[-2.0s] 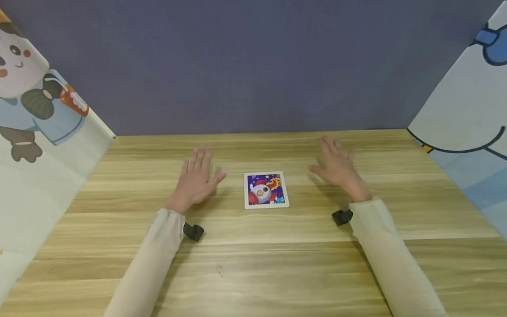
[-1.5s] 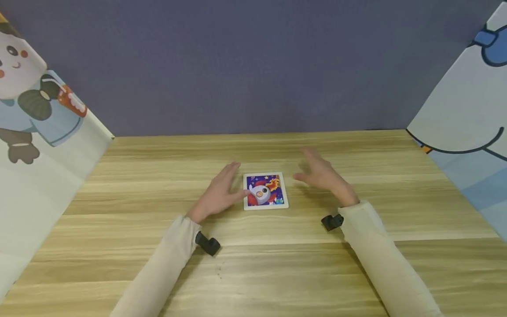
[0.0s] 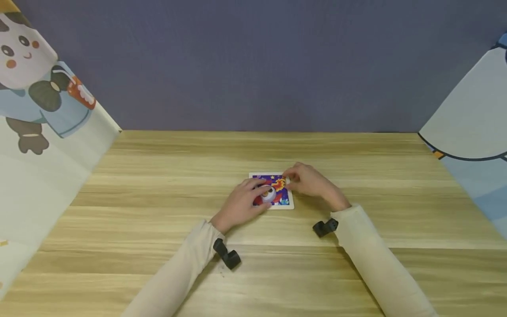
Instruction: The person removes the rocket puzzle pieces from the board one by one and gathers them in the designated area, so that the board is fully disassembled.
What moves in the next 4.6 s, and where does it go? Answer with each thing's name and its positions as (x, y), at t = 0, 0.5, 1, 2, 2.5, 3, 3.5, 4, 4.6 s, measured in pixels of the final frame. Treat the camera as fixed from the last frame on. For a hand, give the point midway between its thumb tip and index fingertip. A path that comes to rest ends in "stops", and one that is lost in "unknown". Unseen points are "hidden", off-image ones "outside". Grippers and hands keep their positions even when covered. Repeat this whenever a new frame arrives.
purple and yellow corner puzzle piece: (279, 180) (280, 180) (280, 179) (280, 180) (285, 180) (310, 172) (335, 171) (345, 171) (345, 172)
right hand: (287, 181) (286, 182) (287, 179) (286, 175) (291, 174) (319, 167) (344, 166) (354, 166) (355, 166)

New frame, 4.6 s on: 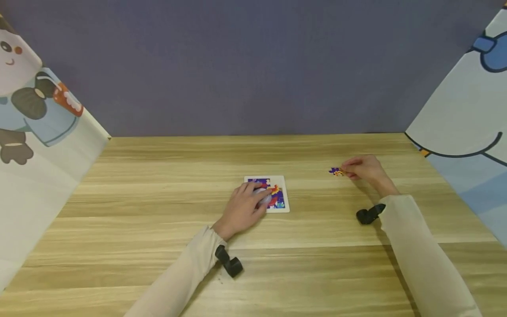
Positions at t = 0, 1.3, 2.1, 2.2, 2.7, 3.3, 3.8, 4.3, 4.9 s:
orange and purple edge puzzle piece: (277, 193) (277, 193) (278, 192) (278, 192) (278, 191) (279, 191) (285, 190) (304, 190) (330, 189)
right hand: (346, 166) (300, 177) (280, 189) (280, 190) (280, 189) (279, 187) (287, 185) (307, 184) (333, 183)

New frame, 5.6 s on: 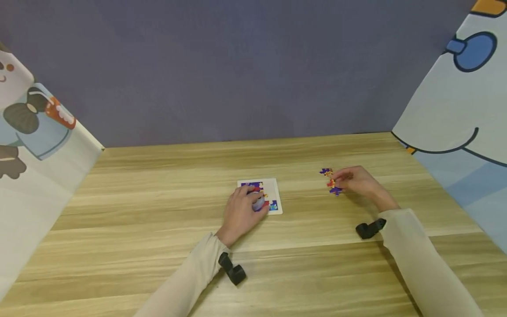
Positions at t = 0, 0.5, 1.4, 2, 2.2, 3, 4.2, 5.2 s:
right hand: (338, 182) (338, 182) (326, 185) (306, 188) (302, 190) (280, 197) (277, 205) (286, 201)

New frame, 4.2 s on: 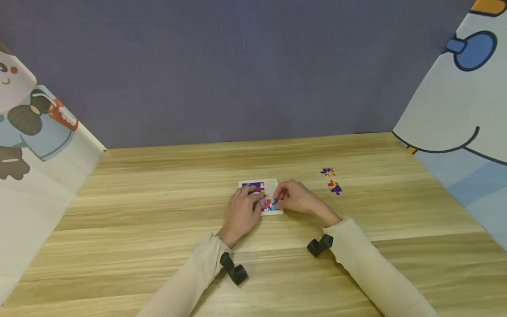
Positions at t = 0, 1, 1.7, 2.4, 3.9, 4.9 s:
blue and red corner puzzle piece: (271, 205) (279, 205) (303, 206) (327, 205) (342, 206) (341, 205)
right hand: (278, 205) (287, 201) (311, 202) (335, 202) (349, 199) (309, 187)

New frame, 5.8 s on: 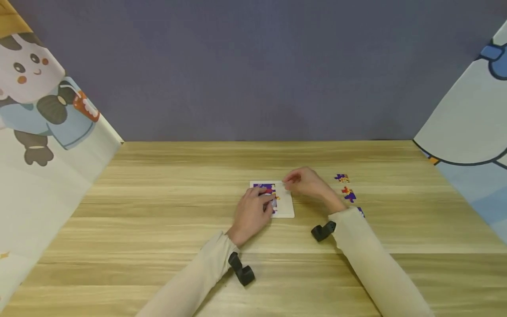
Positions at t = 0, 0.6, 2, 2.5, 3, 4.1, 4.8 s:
purple and red edge puzzle piece: (269, 188) (269, 188) (269, 187) (268, 187) (268, 188) (293, 185) (311, 182)
right hand: (288, 185) (279, 188) (276, 186) (275, 185) (275, 185) (299, 182) (319, 178)

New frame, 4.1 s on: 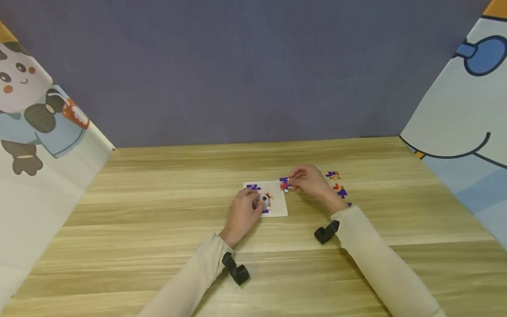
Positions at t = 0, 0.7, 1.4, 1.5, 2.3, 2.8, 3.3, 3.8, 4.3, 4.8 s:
purple and red edge puzzle piece: (285, 184) (303, 180) (312, 177) stops
right hand: (292, 181) (311, 177) (320, 173) (320, 173) (318, 180) (315, 181) (307, 182) (289, 187) (277, 191) (271, 196)

